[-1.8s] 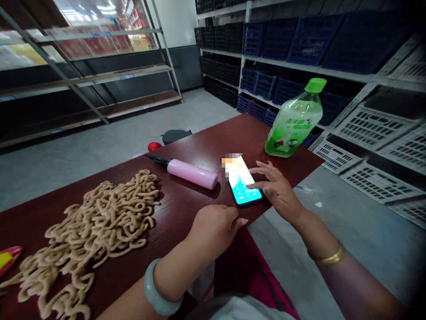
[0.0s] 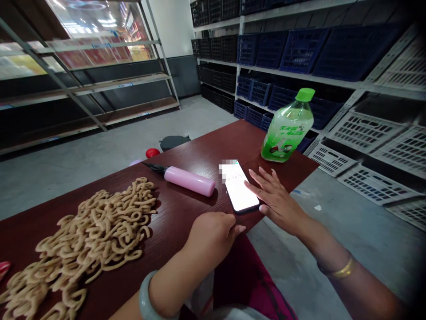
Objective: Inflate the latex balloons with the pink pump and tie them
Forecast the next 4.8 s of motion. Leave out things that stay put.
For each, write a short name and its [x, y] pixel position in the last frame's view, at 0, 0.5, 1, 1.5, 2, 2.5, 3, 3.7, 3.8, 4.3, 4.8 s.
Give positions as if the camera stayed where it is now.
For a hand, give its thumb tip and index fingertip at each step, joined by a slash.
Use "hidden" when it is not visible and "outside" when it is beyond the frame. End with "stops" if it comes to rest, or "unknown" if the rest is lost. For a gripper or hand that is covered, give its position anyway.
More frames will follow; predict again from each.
right hand: [258, 213]/[245, 184] [264, 209]/[248, 188] [267, 204]/[250, 186] [254, 184]/[243, 172] [244, 173]/[235, 166] [257, 184]/[245, 182] [263, 191]/[247, 180] [255, 211]/[243, 188] unknown

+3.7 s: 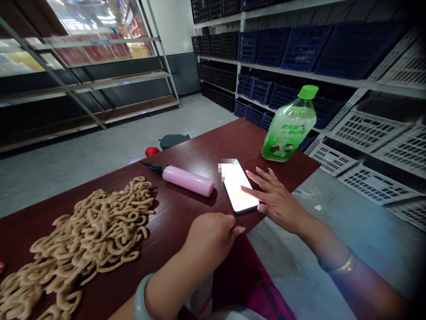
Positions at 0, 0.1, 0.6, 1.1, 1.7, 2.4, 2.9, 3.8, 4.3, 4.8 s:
left hand: [241, 228]/[229, 236] [241, 228]/[229, 236] [241, 229]/[229, 236] [241, 228]/[229, 236] [241, 228]/[228, 235] [241, 228]/[228, 235] [242, 229]/[230, 233] outside/[25, 232] unknown

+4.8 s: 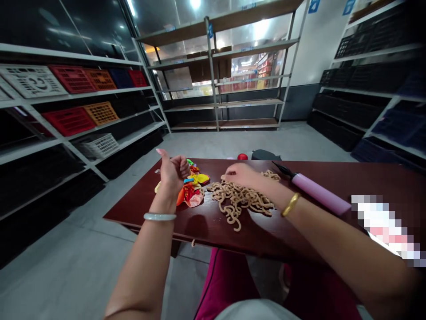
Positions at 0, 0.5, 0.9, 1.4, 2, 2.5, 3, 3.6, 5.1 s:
pink balloon hand pump: [314, 190] [314, 190] [314, 190] [314, 190] [304, 172] [258, 172] [262, 173] [269, 171] [261, 176]
yellow balloon with cartoon print: [202, 179] [199, 179] [210, 167] [260, 175] [238, 150] [213, 157] [218, 156] [231, 157] [223, 163]
left hand: [158, 148]/[181, 165] [166, 180]/[184, 187] [210, 171]/[199, 160] [259, 179]/[255, 189] [239, 146]/[244, 140] [216, 151]/[221, 149] [225, 148]/[229, 151] [245, 152]/[246, 154] [235, 148]/[239, 148]
right hand: [220, 176]/[229, 180] [203, 180]/[205, 175] [212, 161]/[211, 164] [266, 160]/[261, 162] [305, 181]/[312, 173] [258, 179]/[264, 172] [262, 181]/[267, 174] [267, 179]/[270, 170] [261, 185]/[263, 173]

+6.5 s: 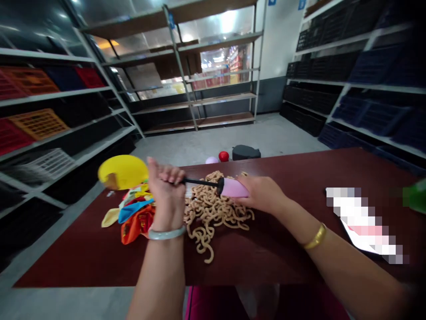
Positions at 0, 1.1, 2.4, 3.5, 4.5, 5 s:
yellow balloon with cartoon print: [124, 172] [123, 173] [135, 174] [136, 168] [136, 169] [158, 161]
left hand: [151, 158]/[161, 179] [155, 157]/[158, 174] [172, 160]/[177, 177] [178, 160]/[186, 178] [178, 158]/[182, 176] [192, 161]/[193, 176]
right hand: [233, 200]/[236, 184] [239, 196]/[235, 175] [239, 197]/[233, 179] [237, 198]/[232, 179] [239, 197]/[240, 179] [234, 198]/[236, 182]

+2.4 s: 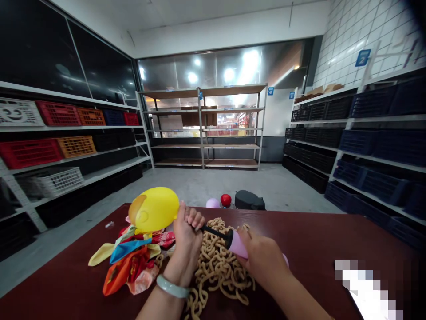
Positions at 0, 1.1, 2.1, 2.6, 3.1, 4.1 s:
yellow balloon with cartoon print: [154, 210] [158, 205] [158, 206] [174, 200] [152, 205] [140, 206]
left hand: [187, 202]/[187, 219] [192, 203]/[195, 221] [192, 201]/[191, 218] [202, 204]/[200, 219] [187, 200]/[186, 217] [185, 200]/[183, 218]

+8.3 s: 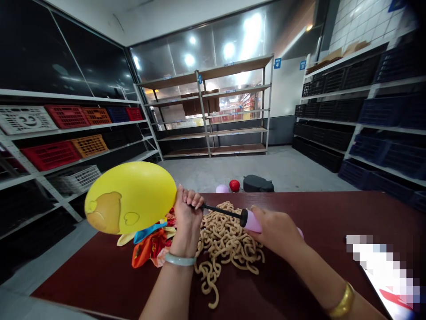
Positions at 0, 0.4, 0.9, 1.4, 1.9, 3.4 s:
yellow balloon with cartoon print: [131, 197] [170, 199] [126, 196] [171, 197] [129, 193] [172, 195]
left hand: [183, 185]/[185, 201] [218, 194]/[222, 211] [179, 185]/[180, 200] [217, 195]/[222, 213] [182, 184]/[182, 200] [216, 193]/[221, 210]

